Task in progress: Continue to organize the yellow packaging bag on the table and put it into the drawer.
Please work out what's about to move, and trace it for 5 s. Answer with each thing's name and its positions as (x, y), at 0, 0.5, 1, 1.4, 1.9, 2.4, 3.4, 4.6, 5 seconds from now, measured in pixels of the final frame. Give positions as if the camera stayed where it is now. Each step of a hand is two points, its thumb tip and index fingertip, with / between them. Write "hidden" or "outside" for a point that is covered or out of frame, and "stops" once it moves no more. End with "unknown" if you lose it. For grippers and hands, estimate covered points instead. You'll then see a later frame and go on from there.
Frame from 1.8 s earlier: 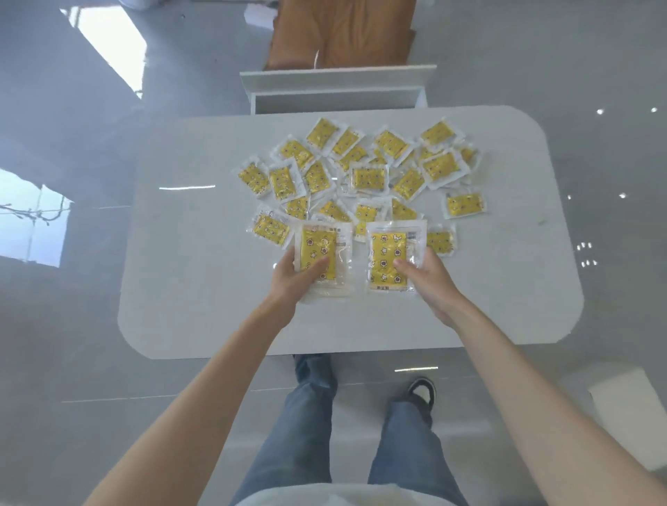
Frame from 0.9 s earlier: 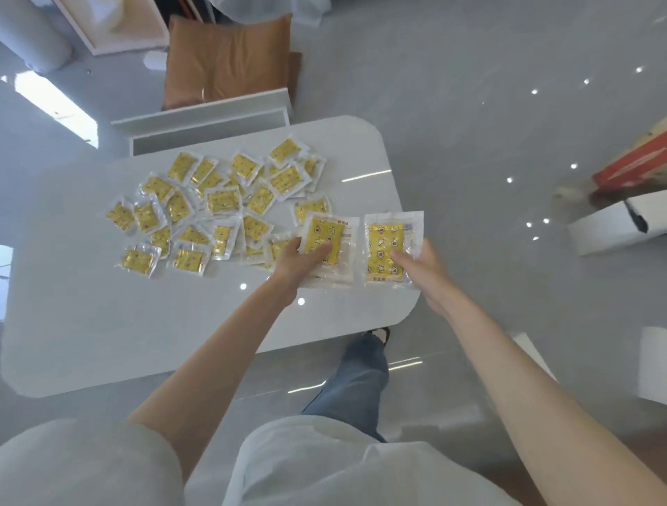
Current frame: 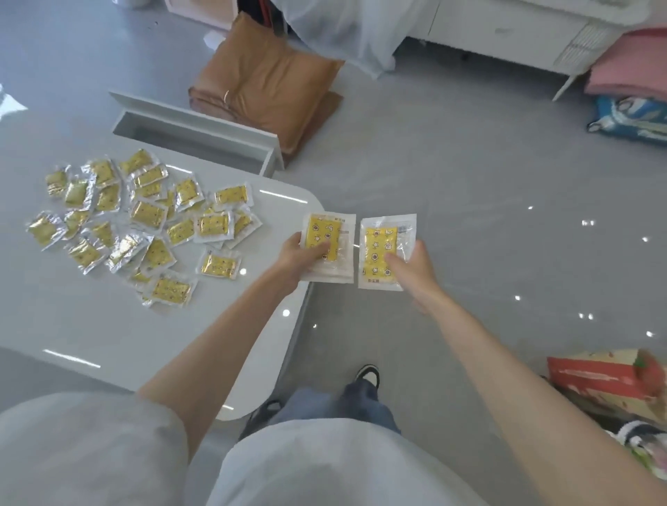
stack of yellow packets: (326, 242) (351, 146) (325, 37) (290, 11) (240, 59) (219, 98) (201, 177) (203, 175) (202, 172)
stack of yellow packets: (384, 251) (392, 144) (354, 31) outside (229, 20) (189, 69) (182, 161) (184, 177) (185, 175)
left hand: (330, 243)/(321, 240) (359, 146)/(350, 146) (335, 28)/(320, 37) (298, 0)/(287, 13) (243, 42)/(234, 67) (218, 84)/(218, 102) (205, 170)/(206, 183) (207, 162)/(193, 169) (210, 157)/(192, 168)
right hand: (390, 250)/(398, 239) (399, 132)/(405, 126) (360, 8)/(358, 2) outside outside (184, 47)/(179, 54) (179, 144)/(165, 151) (184, 159)/(172, 164) (180, 157)/(165, 165)

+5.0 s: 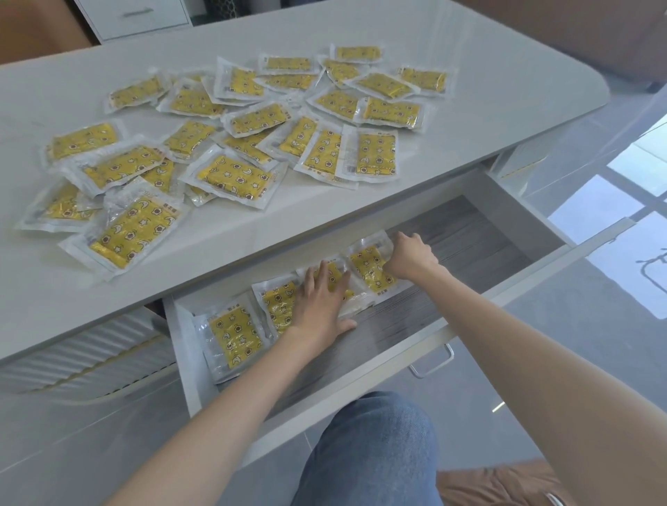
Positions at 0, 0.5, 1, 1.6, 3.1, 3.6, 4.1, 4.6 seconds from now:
left hand: (355, 317)/(347, 264) (344, 300)/(342, 262) (328, 300)/(335, 271) unknown

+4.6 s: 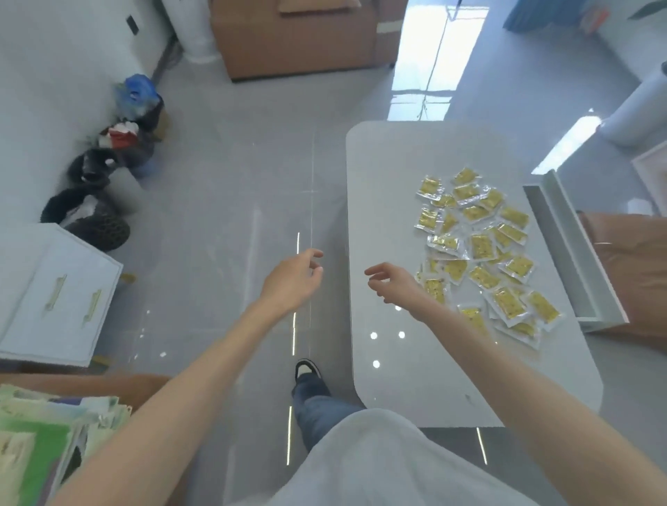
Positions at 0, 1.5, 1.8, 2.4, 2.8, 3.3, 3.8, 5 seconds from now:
yellow packet with clear edges: (434, 290) (434, 290) (434, 290) (422, 303) (421, 311) (409, 290) (389, 282) (439, 346)
small bunch of yellow packets: (428, 268) (428, 268) (428, 268) (427, 273) (425, 278) (393, 271) (380, 270) (455, 299)
left hand: (318, 263)/(320, 249) (406, 231)/(409, 234) (424, 250)/(427, 253) (433, 265)/(421, 257) (431, 264)/(419, 265) (398, 263)/(393, 255) (384, 262)/(386, 259) (461, 285)/(462, 290)
right hand: (373, 280)/(366, 273) (431, 276)/(442, 276) (440, 286)/(452, 284) (422, 293)/(437, 301) (429, 299)/(430, 305) (416, 279)/(415, 283) (393, 268)/(409, 276) (443, 332)/(444, 349)

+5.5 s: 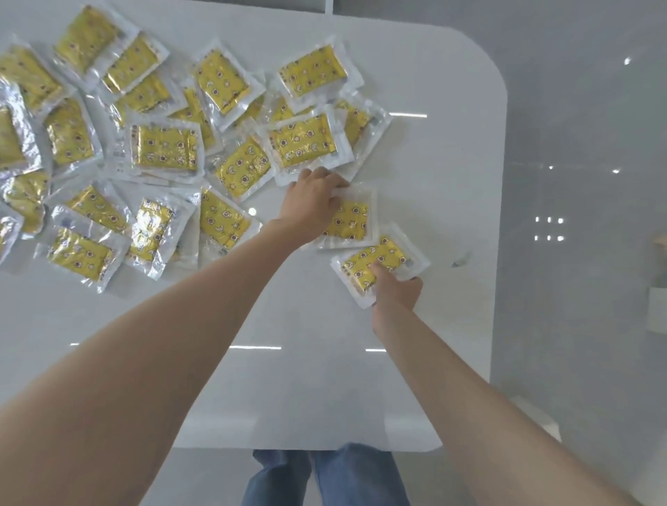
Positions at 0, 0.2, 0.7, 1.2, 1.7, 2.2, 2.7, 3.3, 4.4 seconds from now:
yellow packet with clear edges: (375, 263) (370, 259) (370, 264) (354, 272) (347, 287) (366, 432) outside outside hidden
small bunch of yellow packets: (333, 221) (336, 218) (336, 236) (302, 269) (286, 294) (258, 422) outside outside outside
yellow packet with clear edges: (347, 219) (345, 218) (346, 228) (310, 260) (292, 286) (271, 395) outside outside outside
left hand: (337, 193)/(345, 178) (338, 231)/(340, 175) (344, 247)/(327, 209) (310, 258)/(294, 244) (298, 290)/(274, 281) (265, 446)/(254, 396) outside outside unknown
right hand: (371, 261)/(393, 272) (364, 255)/(386, 267) (365, 261)/(386, 260) (353, 272)/(363, 261) (347, 286)/(359, 273) (359, 424)/(370, 416) outside outside unknown

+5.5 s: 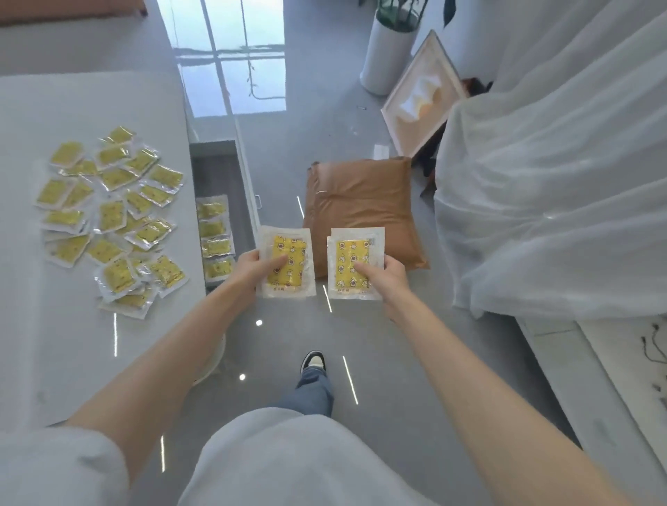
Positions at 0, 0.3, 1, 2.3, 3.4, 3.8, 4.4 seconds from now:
yellow packet with clear edges: (353, 264) (344, 182) (303, 121) (215, 178) (211, 183) stops
small bunch of yellow packets: (285, 264) (287, 200) (271, 162) (220, 209) (211, 199) (209, 177) (208, 167)
yellow packet with clear edges: (287, 262) (288, 196) (269, 159) (218, 208) (209, 198) (206, 176) (207, 166)
left hand: (288, 258)/(285, 256) (288, 190)/(283, 194) (271, 153)/(266, 157) (220, 205)/(217, 209) (209, 192)/(206, 200) (209, 172)/(208, 176) (224, 183)/(206, 178)
right hand: (355, 267)/(357, 258) (346, 182)/(345, 176) (305, 121)/(303, 120) (216, 174)/(210, 169) (198, 172)/(201, 175) (211, 169)/(210, 173) (213, 156)/(210, 158)

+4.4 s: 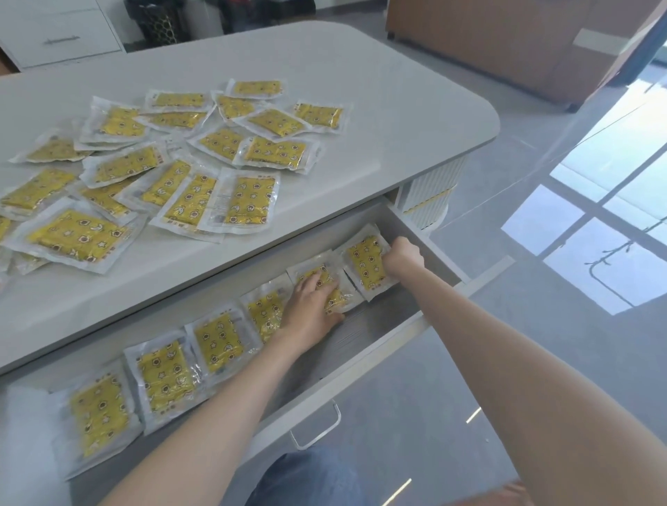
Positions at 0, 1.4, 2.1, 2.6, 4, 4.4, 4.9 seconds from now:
yellow packet with clear edges: (78, 235) (78, 235) (78, 235) (78, 235) (78, 235) (69, 255) (98, 259)
left hand: (344, 312)/(337, 273) (348, 307)/(342, 273) (350, 311)/(341, 272) (311, 307)/(319, 276) outside outside outside
right hand: (393, 261)/(389, 258) (385, 271)/(374, 229) (365, 272)/(362, 238) (367, 261)/(362, 254) (43, 309)/(55, 254) (32, 328)/(60, 314) (34, 297)/(84, 244)

